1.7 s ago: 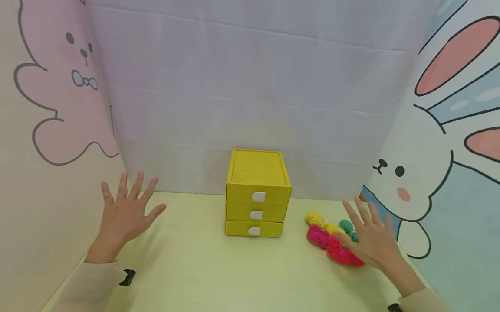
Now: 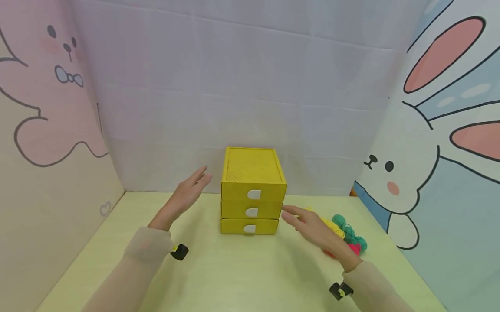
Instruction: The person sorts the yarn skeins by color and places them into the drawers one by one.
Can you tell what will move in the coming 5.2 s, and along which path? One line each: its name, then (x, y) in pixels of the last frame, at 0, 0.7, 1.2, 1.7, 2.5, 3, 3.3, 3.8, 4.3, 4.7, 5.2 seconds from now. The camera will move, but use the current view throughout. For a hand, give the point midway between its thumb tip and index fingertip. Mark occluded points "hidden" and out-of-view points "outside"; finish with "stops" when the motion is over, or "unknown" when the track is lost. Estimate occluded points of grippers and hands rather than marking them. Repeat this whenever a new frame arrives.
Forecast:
top yellow drawer: (254, 192) (254, 192) (254, 192) (254, 192) (253, 193) (254, 198) (255, 203) (256, 211) (256, 215) stops
left hand: (207, 170) (220, 165) (225, 163) stops
right hand: (281, 211) (262, 204) (257, 200) (251, 196) (249, 196) (251, 202) (251, 209) (251, 220) (252, 227) (261, 231) (312, 235)

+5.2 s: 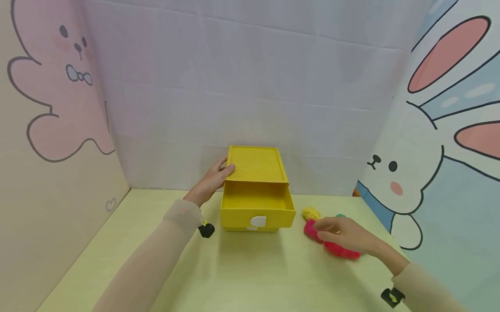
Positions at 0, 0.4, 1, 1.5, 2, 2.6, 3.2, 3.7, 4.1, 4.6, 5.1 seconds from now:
long red-pink yarn skein: (342, 250) (342, 250) (339, 253) (336, 246) (324, 226) (309, 187) (264, 186) (247, 195) (241, 199) stops
right hand: (313, 233) (331, 241) (332, 254) (330, 250) (318, 227) (303, 192) (261, 190) (243, 198) (237, 202) stops

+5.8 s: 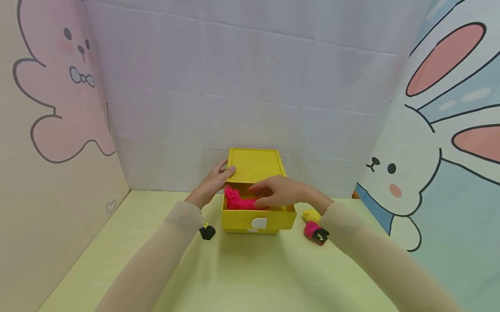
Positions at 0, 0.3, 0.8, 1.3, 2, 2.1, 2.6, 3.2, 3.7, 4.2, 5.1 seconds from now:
short magenta yarn skein: (313, 231) (313, 231) (313, 231) (313, 231) (314, 233) (314, 232) (312, 235) (315, 211) (293, 186) (276, 197) (268, 203)
right hand: (251, 198) (272, 188) (299, 197) (307, 216) (309, 229) (308, 230) (306, 234) (309, 211) (287, 189) (269, 198) (260, 206)

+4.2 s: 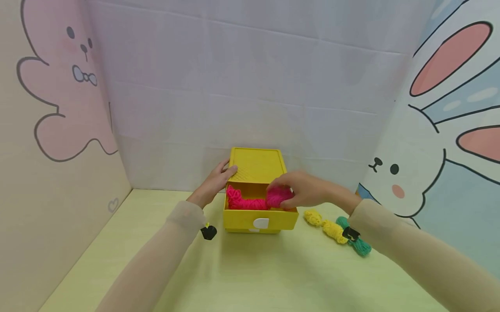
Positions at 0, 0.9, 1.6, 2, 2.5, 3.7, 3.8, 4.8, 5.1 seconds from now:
short magenta yarn skein: (279, 197) (270, 204) stops
right hand: (272, 198) (263, 207) (261, 205) (264, 200) (280, 193) (291, 240) (288, 244) (256, 224) (254, 215)

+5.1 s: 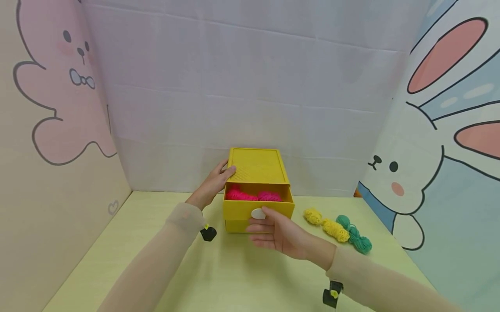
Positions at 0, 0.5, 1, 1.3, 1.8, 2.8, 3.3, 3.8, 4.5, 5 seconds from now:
top yellow drawer: (259, 208) (257, 198) (258, 192) stops
middle yellow drawer: hidden (250, 210) (250, 210) (250, 210) (250, 210) (250, 210) (250, 210) (254, 209) (255, 211) (255, 218)
right hand: (253, 214) (254, 202) (253, 196) (253, 195) (254, 196) (268, 210) (261, 216) (252, 214) (251, 215) (252, 223)

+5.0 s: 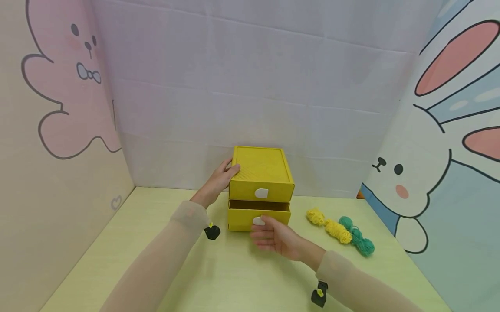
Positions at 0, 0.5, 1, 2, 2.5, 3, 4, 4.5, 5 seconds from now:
middle yellow drawer: (259, 218) (259, 223) (259, 228) (260, 234) stops
yellow yarn skein: (339, 231) (339, 231) (339, 231) (339, 231) (339, 231) (338, 232) (336, 234) (331, 240) (317, 227)
right hand: (255, 222) (255, 231) (255, 238) (257, 247) (281, 254) (313, 236) (331, 229) (325, 238) (309, 224)

